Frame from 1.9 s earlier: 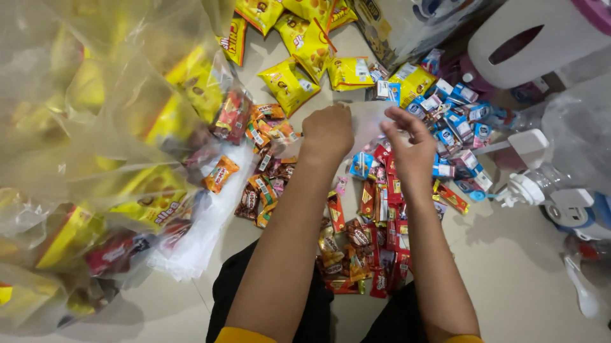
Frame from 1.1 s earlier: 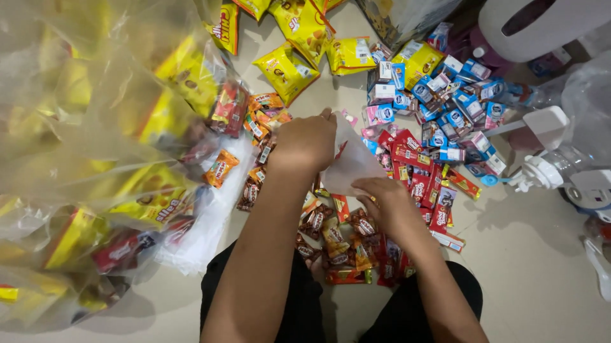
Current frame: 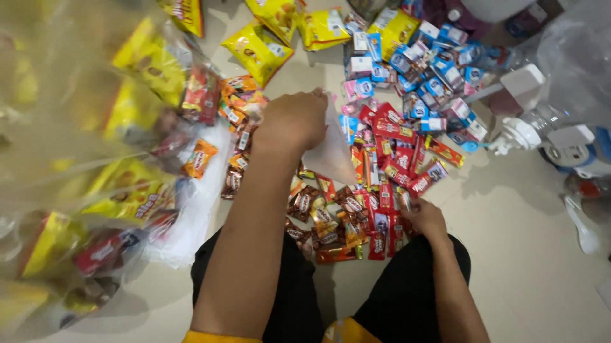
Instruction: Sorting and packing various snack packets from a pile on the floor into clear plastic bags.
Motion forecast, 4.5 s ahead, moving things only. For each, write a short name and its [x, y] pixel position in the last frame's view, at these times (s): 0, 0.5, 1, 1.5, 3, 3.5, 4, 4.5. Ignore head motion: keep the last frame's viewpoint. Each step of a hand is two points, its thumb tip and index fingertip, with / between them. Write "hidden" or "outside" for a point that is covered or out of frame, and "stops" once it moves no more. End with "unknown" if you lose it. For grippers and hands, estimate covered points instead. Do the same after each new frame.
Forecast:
clear plastic bag: [334, 148] [330, 149] [341, 125] [345, 146] [349, 165] [357, 164] [351, 155] [351, 163]
orange and gold wafer bar: [406, 202] [347, 168] hidden hidden hidden hidden hidden hidden
small orange snack packet: hidden hidden hidden hidden [383, 200] [345, 176] hidden hidden
left hand: [314, 126]/[321, 100] [316, 126]/[320, 103] [313, 93]/[312, 78] [312, 126]/[314, 128] [307, 158]/[313, 148] [315, 154]/[323, 144] [311, 141]/[323, 132] [306, 159]/[318, 150]
right hand: [396, 212]/[410, 208] [340, 175]/[345, 156] [359, 152]/[363, 104] [362, 177]/[357, 133] [381, 221]/[385, 215] [379, 208]/[374, 208] [317, 206]/[320, 207] [337, 198]/[340, 198]

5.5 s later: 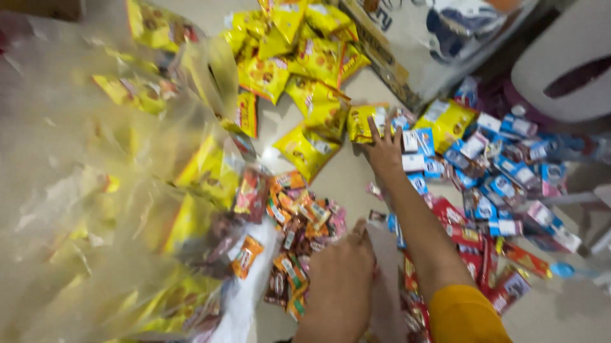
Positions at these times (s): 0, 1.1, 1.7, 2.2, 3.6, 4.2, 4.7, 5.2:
clear plastic bag: [384, 276] outside [377, 329] [372, 316] [375, 324] outside outside outside
yellow Chiki Balls packet: [368, 124] outside outside [373, 334] outside outside outside outside
left hand: [353, 254]/[359, 220] [353, 290]/[364, 248] [343, 280]/[364, 229] [338, 273]/[364, 229] [364, 270]/[343, 238] [288, 297]/[291, 288] outside outside
right hand: [365, 152]/[358, 145] [449, 273]/[447, 253] [454, 310]/[446, 276] [385, 272]/[372, 246] [433, 249]/[413, 239] outside/[488, 330] outside outside

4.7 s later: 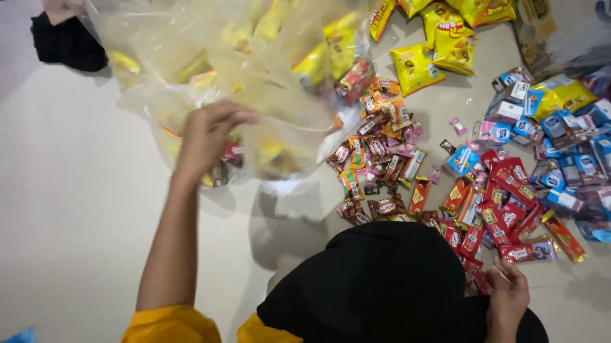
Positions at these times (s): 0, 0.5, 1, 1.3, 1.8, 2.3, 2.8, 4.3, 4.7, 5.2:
clear plastic bag: [282, 133] [210, 146] [215, 150] [219, 140] [223, 145] stops
clear plastic bag: hidden hidden hidden hidden [303, 160] [303, 160] [304, 149] [499, 202] [524, 219] [562, 262]
yellow Chiki Balls packet: [275, 152] [231, 164] [232, 166] [235, 154] [239, 161] stops
left hand: [248, 115]/[255, 119] [169, 122]/[169, 120] [244, 188]/[231, 183] [241, 180]/[220, 155] [277, 192]/[279, 178] [280, 183]/[279, 184] [263, 151]/[267, 140] outside/[591, 93] outside [593, 271]/[610, 215]
right hand: [493, 267]/[504, 261] [487, 266]/[493, 260] [487, 267]/[492, 260] [484, 266]/[488, 261] [480, 268]/[485, 261] [478, 263]/[484, 260] [477, 264]/[481, 260] [463, 258]/[464, 257] [519, 276]/[528, 275] [540, 241]/[542, 243]

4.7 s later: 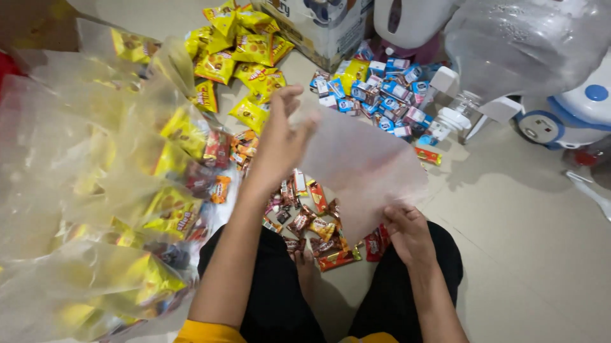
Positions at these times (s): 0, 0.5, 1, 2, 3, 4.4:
clear plastic bag: [363, 171] [376, 189] [353, 174] [344, 160] [337, 143] [339, 142]
small milk carton: hidden hidden hidden [389, 127] [406, 133] [336, 151]
left hand: [316, 119]/[300, 90] [374, 186]/[366, 147] [343, 167]/[349, 135] [327, 172]/[330, 173] [315, 150]/[322, 141] [321, 149]/[336, 126]
right hand: [388, 210]/[392, 205] [368, 182]/[371, 182] [358, 168]/[363, 165] [380, 187]/[367, 174] [405, 148]/[400, 132] [340, 156]/[335, 130]

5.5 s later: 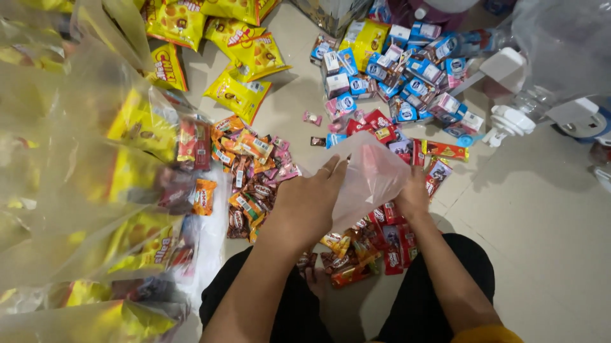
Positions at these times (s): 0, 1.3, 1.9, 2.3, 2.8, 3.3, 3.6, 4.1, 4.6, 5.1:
clear plastic bag: [363, 179] [377, 173] [363, 179] [367, 185] [361, 190] [362, 196] [362, 195] [358, 198] stops
orange and gold wafer bar: [446, 150] [446, 150] [438, 174] [478, 203] hidden hidden hidden hidden hidden hidden
red Good Time cookie packet: [435, 177] [428, 185] [420, 204] stops
left hand: [313, 209]/[341, 166] [326, 204]/[354, 161] [315, 216]/[343, 174] [317, 212]/[346, 163] [314, 208]/[343, 170] [310, 225]/[346, 187] [313, 229]/[347, 196] [315, 232]/[343, 212] [326, 240]/[341, 212] [320, 229]/[339, 212]
right hand: [390, 183]/[399, 170] [437, 173]/[436, 158] [429, 176]/[440, 163] [513, 193]/[511, 189] [397, 206]/[394, 171] [417, 224]/[408, 210] [376, 230]/[369, 217] [373, 233]/[365, 227] [372, 234]/[362, 230] [364, 244]/[354, 239]

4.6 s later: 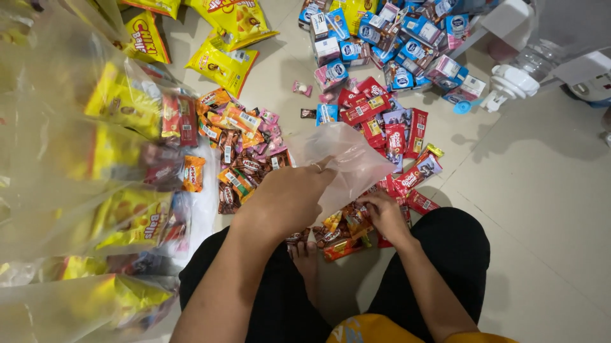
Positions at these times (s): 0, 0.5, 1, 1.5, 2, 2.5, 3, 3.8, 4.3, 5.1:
clear plastic bag: [347, 164] [347, 168] [344, 174] [344, 177] [346, 174] [347, 175] [348, 173] [347, 172] stops
left hand: [311, 210]/[327, 181] [303, 199]/[324, 180] [303, 200]/[324, 182] [302, 200]/[323, 181] [306, 201]/[328, 180] [307, 199]/[327, 179] [305, 184]/[319, 175] [298, 175]/[318, 170] [301, 184]/[320, 179] [309, 183]/[321, 178]
right hand: [367, 206]/[357, 202] [360, 216]/[349, 211] [354, 226]/[348, 212] [357, 222]/[353, 211] [357, 217]/[352, 204] [355, 218]/[355, 208] [381, 199]/[381, 197] [386, 207]/[376, 188] [376, 221]/[373, 207] [362, 221]/[359, 210]

